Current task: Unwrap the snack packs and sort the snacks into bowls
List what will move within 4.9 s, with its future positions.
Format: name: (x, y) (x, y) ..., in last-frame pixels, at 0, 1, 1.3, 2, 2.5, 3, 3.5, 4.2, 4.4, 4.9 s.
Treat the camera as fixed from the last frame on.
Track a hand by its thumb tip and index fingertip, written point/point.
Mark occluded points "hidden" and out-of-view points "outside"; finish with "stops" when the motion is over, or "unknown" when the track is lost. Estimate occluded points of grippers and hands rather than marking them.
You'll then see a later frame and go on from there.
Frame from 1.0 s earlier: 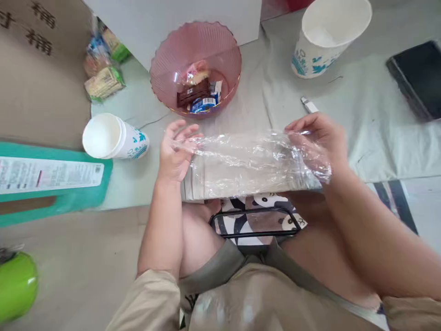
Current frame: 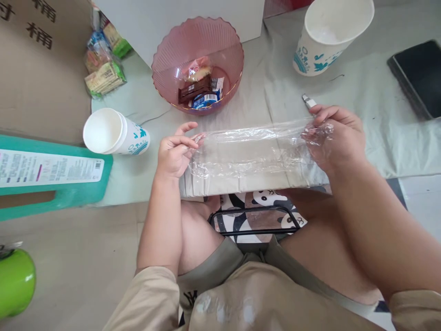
clear plastic wrap: (255, 152) (248, 173) (258, 157) (261, 137) (255, 143) (254, 150) (262, 150) (262, 142) (254, 146) (263, 169)
left hand: (195, 141)/(192, 146) (221, 159)/(213, 147) (204, 127)/(199, 112) (234, 139)/(241, 123) (250, 140)/(232, 115) (242, 145)/(223, 115) (247, 152)/(235, 118) (248, 144)/(226, 145) (240, 149)/(222, 148) (237, 139)/(230, 144)
right hand: (313, 131)/(318, 124) (272, 160)/(254, 147) (278, 159)/(277, 157) (271, 161)/(281, 159) (261, 167)/(269, 167) (269, 148)/(280, 147) (269, 153)/(264, 148) (276, 150)/(270, 138) (267, 155)/(267, 144) (273, 143)/(279, 152)

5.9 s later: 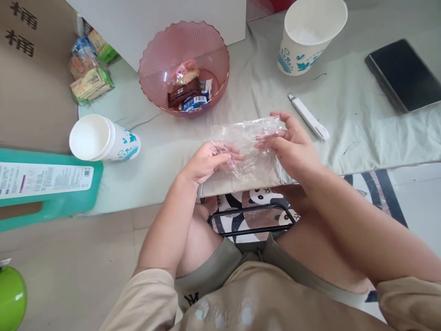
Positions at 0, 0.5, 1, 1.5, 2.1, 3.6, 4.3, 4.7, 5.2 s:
clear plastic wrap: (248, 149) (246, 148) (244, 143) (249, 136) (254, 134) (311, 29) stops
stack of white paper bowls: (103, 140) (103, 140) (103, 140) (103, 140) (103, 140) (103, 140) (98, 140) (164, 110) outside
left hand: (238, 157)/(237, 152) (225, 146)/(225, 142) (226, 148)/(217, 142) (247, 155)/(242, 129) (255, 146)/(248, 136) outside (116, 149)/(114, 151) (185, 149)/(184, 156) outside
right hand: (260, 136)/(265, 116) (258, 142)/(260, 139) (260, 147)/(265, 123) (253, 152)/(256, 151) (258, 143)/(261, 134) (322, 78)/(325, 75) (233, 137)/(234, 136) (245, 130)/(246, 125) outside/(434, 60)

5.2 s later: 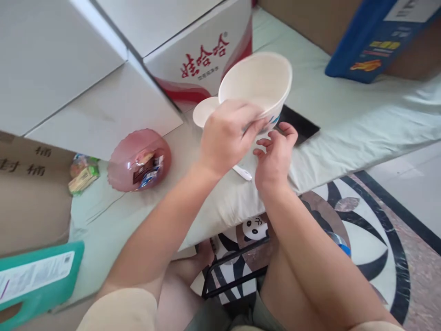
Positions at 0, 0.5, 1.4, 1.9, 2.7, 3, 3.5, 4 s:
stack of white paper bowls: (256, 92) (379, 75) hidden hidden hidden hidden hidden hidden
white utility knife: (242, 172) (242, 172) (242, 172) (242, 172) (242, 172) (242, 172) (237, 167) (208, 180)
cracker pack with green ends: (83, 180) (83, 180) (83, 180) (84, 189) (154, 206) (202, 188) (201, 178) (193, 182)
clear plastic wrap: (83, 180) (83, 180) (83, 180) (84, 189) (154, 206) (202, 187) (200, 176) (192, 179)
left hand: (270, 119)/(258, 128) (341, 87)/(354, 73) (101, 214)/(105, 217) (103, 220)/(99, 224) (129, 204)/(131, 212) (175, 197)/(186, 188) (193, 188)/(181, 172) (187, 196)/(181, 186)
right hand: (271, 133)/(277, 129) (318, 115)/(303, 117) (149, 207)/(146, 205) (74, 190)/(75, 190) (132, 229)/(132, 210) (191, 199)/(194, 188) (233, 173)/(234, 165) (206, 179)/(204, 187)

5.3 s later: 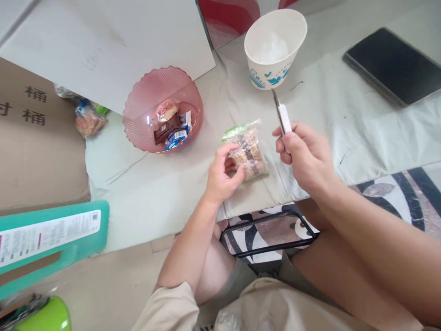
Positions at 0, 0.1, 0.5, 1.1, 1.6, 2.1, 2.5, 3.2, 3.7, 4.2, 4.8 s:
white utility knife: (285, 122) (272, 136) (246, 157) (277, 132) (300, 128) stops
cracker pack with green ends: (245, 152) (242, 149) (224, 142) (244, 153) (248, 165) (244, 164) (239, 163) (240, 169) (242, 173) stops
clear plastic wrap: (245, 149) (242, 147) (224, 138) (242, 149) (247, 163) (243, 164) (238, 163) (235, 173) (241, 186) (242, 179) (232, 185)
left hand: (245, 168)/(238, 149) (243, 165)/(234, 147) (229, 161)/(213, 146) (254, 173)/(229, 147) (229, 165)/(229, 152) (200, 167)/(201, 159) (197, 169)/(202, 154) (205, 193)/(210, 199) (220, 227)/(227, 235) (212, 184)/(202, 162) (180, 165)/(183, 165)
right hand: (273, 136)/(269, 145) (267, 139)/(264, 155) (245, 167)/(251, 181) (279, 137)/(279, 137) (267, 169)/(250, 162) (288, 155)/(274, 163) (279, 147)/(268, 134) (278, 165)/(275, 172) (287, 172)/(281, 166) (279, 157)/(266, 154) (253, 180)/(239, 165)

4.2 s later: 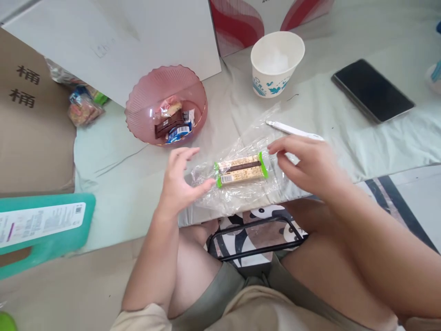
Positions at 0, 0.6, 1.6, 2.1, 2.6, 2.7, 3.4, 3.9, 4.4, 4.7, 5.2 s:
cracker pack with green ends: (241, 170) (238, 173) (198, 114) (174, 118) stops
clear plastic wrap: (241, 175) (230, 182) (239, 177) (230, 172) (231, 165) (233, 161) (230, 163) (238, 182) (246, 193) (245, 193) (248, 190)
left hand: (211, 179)/(203, 156) (182, 158)/(185, 157) (216, 184)/(219, 162) (207, 182)/(214, 164) (214, 220)/(217, 196) (210, 206)/(214, 203) (185, 182)/(179, 193) (194, 183)/(194, 195) (216, 195)/(213, 195) (221, 165)/(231, 168) (239, 173)/(236, 160)
right hand: (277, 155)/(264, 153) (250, 178)/(237, 164) (199, 128)/(191, 107) (249, 184)/(242, 162) (271, 176)/(278, 180) (275, 173)/(282, 174) (288, 163)/(295, 168) (270, 171)/(284, 175) (274, 186)/(281, 188) stops

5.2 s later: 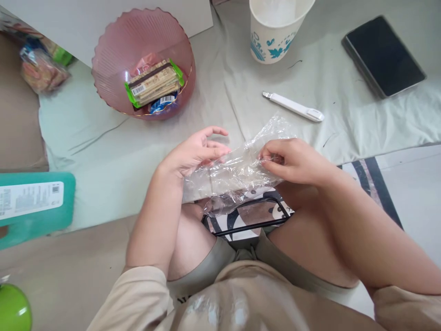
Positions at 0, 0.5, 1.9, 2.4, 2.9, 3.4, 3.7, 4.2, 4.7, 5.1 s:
clear plastic wrap: (238, 169) (238, 164) (242, 158) (243, 150) (240, 150) (233, 154) (230, 151) (228, 148) (226, 139) (226, 144)
left hand: (229, 150)/(227, 137) (225, 143)/(221, 136) (222, 182)/(213, 176) (203, 156)/(199, 159) (194, 152)/(190, 150) (194, 156)/(189, 141) (187, 145)/(184, 137) (189, 159)/(153, 118) (207, 172)/(209, 170) (193, 158)/(201, 166)

